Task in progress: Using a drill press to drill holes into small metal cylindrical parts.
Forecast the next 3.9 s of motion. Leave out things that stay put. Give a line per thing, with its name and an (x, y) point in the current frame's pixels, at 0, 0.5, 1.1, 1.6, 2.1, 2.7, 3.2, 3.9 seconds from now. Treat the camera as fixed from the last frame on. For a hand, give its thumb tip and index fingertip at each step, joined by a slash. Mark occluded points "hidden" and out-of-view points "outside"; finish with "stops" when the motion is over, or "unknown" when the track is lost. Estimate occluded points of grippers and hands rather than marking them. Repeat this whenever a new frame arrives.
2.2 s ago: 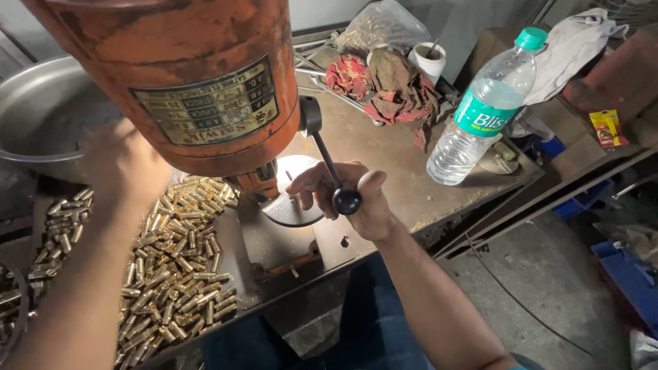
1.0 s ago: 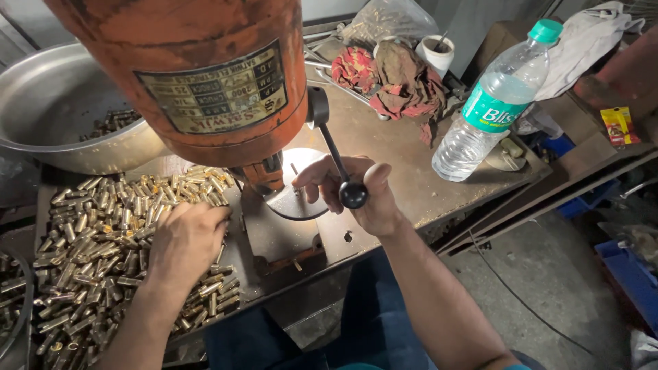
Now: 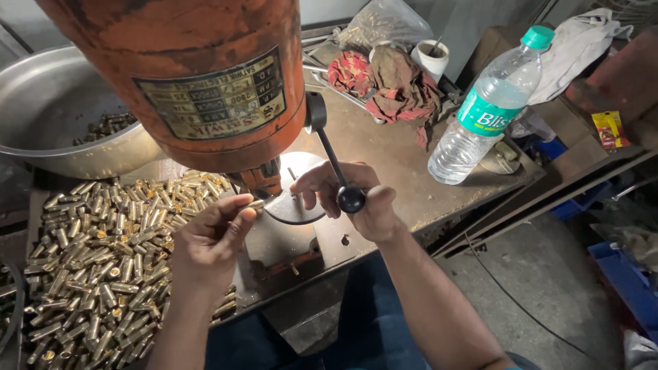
left hand: (251, 214)/(250, 202) (262, 212)/(253, 200) (264, 211)/(257, 201) (264, 213)/(256, 201) (259, 215)/(253, 203) (222, 222)/(221, 216) (224, 208)/(223, 208) (262, 211)/(255, 200)
right hand: (399, 192)/(303, 187) (393, 195)/(305, 184) (334, 192)/(304, 165) (326, 190)/(303, 166) (385, 203)/(300, 173) (383, 202)/(302, 172) (382, 200)/(300, 174) (372, 201)/(299, 176)

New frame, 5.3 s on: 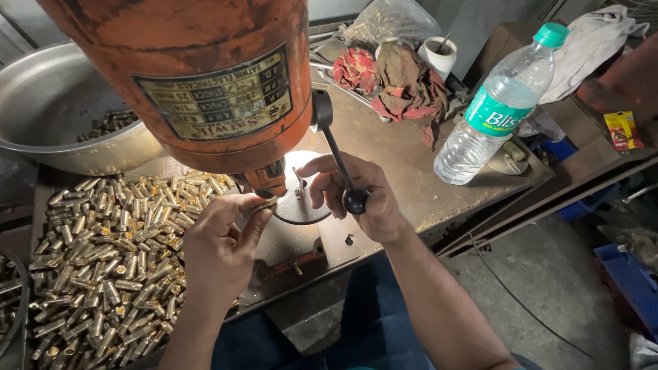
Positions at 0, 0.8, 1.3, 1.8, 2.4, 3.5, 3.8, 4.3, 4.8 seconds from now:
small brass cylinder: hidden hidden (240, 208) (267, 203) (268, 205) hidden hidden hidden hidden
small brass cylinder: hidden hidden hidden hidden hidden (232, 232) (239, 222) (250, 205) (262, 204)
left hand: (268, 212)/(261, 200) (236, 239)/(217, 228) (237, 215)/(241, 202) (266, 210)/(256, 201) (268, 209)/(257, 200) (217, 201)/(222, 197) (239, 249)/(227, 230) (252, 215)/(248, 200) (262, 211)/(256, 201)
right hand: (389, 207)/(306, 170) (387, 206)/(307, 171) (387, 203)/(307, 171) (384, 205)/(306, 172) (337, 194)/(309, 170) (387, 205)/(308, 167) (385, 203)/(307, 168) (374, 201)/(308, 169) (358, 198)/(308, 170)

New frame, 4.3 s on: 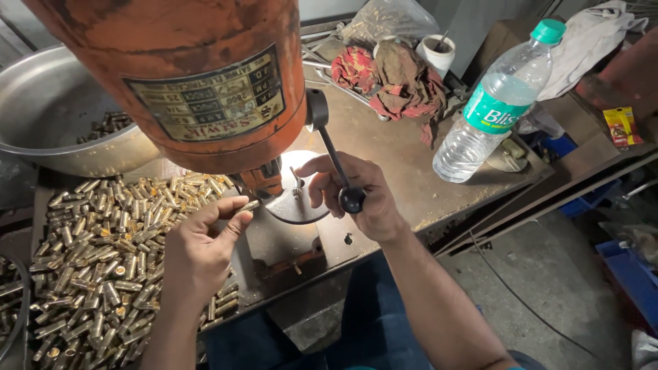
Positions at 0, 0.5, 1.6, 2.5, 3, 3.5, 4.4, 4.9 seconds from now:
small brass cylinder: (248, 207) (260, 205) (265, 205) (260, 204) hidden hidden hidden hidden
left hand: (250, 216)/(246, 201) (260, 212)/(254, 202) (266, 211)/(257, 201) (259, 214)/(255, 201) (159, 208)/(169, 213) (209, 219)/(205, 203) (251, 218)/(250, 203) (265, 216)/(257, 204)
right hand: (369, 201)/(304, 169) (354, 198)/(304, 170) (333, 197)/(306, 173) (385, 204)/(305, 175) (380, 202)/(307, 174) (381, 203)/(308, 174) (383, 207)/(308, 179) (385, 212)/(310, 180)

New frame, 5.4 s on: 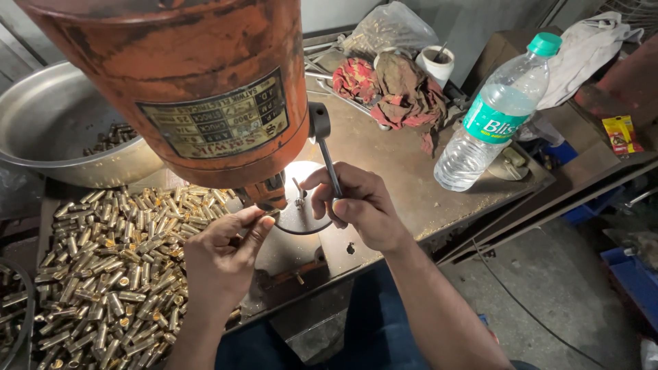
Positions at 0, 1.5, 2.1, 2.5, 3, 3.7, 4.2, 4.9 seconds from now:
left hand: (268, 221)/(259, 210) (224, 227)/(219, 222) (231, 249)/(219, 244) (237, 240)/(220, 241) (256, 218)/(251, 204) (269, 215)/(258, 205) (270, 217)/(260, 207) (235, 221)/(229, 209)
right hand: (339, 206)/(309, 188) (384, 208)/(309, 183) (383, 211)/(309, 184) (382, 208)/(309, 183) (385, 212)/(310, 185) (341, 204)/(312, 185) (335, 201)/(310, 183) (383, 209)/(310, 180)

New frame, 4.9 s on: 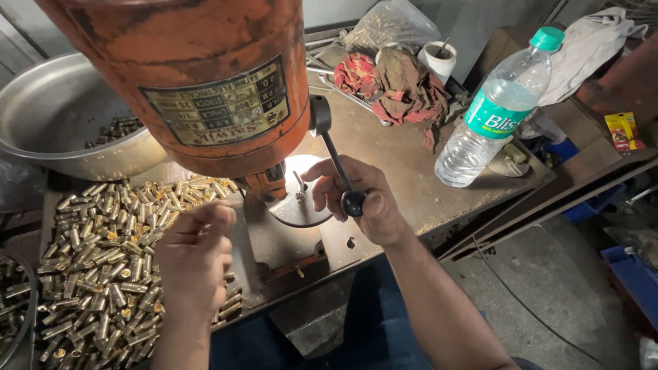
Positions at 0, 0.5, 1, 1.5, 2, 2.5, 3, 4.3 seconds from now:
left hand: (236, 217)/(230, 206) (222, 241)/(214, 232) (223, 245)/(220, 236) (256, 219)/(249, 205) (266, 214)/(256, 201) (268, 214)/(257, 204) (267, 215)/(258, 205) (227, 224)/(220, 211)
right hand: (385, 205)/(311, 177) (381, 204)/(309, 176) (382, 204)/(309, 176) (382, 205)/(308, 178) (358, 201)/(310, 181) (334, 200)/(311, 184) (364, 204)/(310, 184) (379, 201)/(308, 180)

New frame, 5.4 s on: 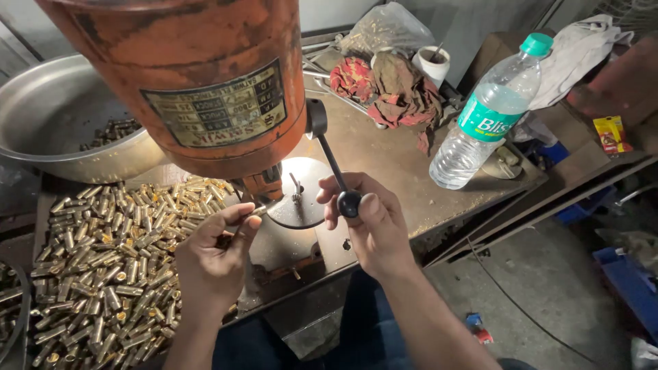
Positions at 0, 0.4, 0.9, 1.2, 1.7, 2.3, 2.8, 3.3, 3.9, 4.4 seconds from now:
small brass cylinder: (256, 212) (265, 211) (270, 212) (270, 213) (269, 213) (267, 211) (253, 210) hidden hidden hidden
left hand: (255, 219)/(246, 206) (264, 215)/(254, 206) (266, 215)/(257, 207) (267, 217)/(258, 207) (266, 217)/(257, 209) (265, 218)/(258, 208) (247, 215)/(242, 206) (93, 98)/(89, 96) (211, 203)/(206, 191) (205, 217)/(199, 210)
right hand: (379, 203)/(326, 186) (363, 201)/(327, 171) (345, 204)/(339, 176) (345, 206)/(338, 179) (341, 201)/(334, 181) (395, 225)/(317, 191) (388, 217)/(315, 193) stops

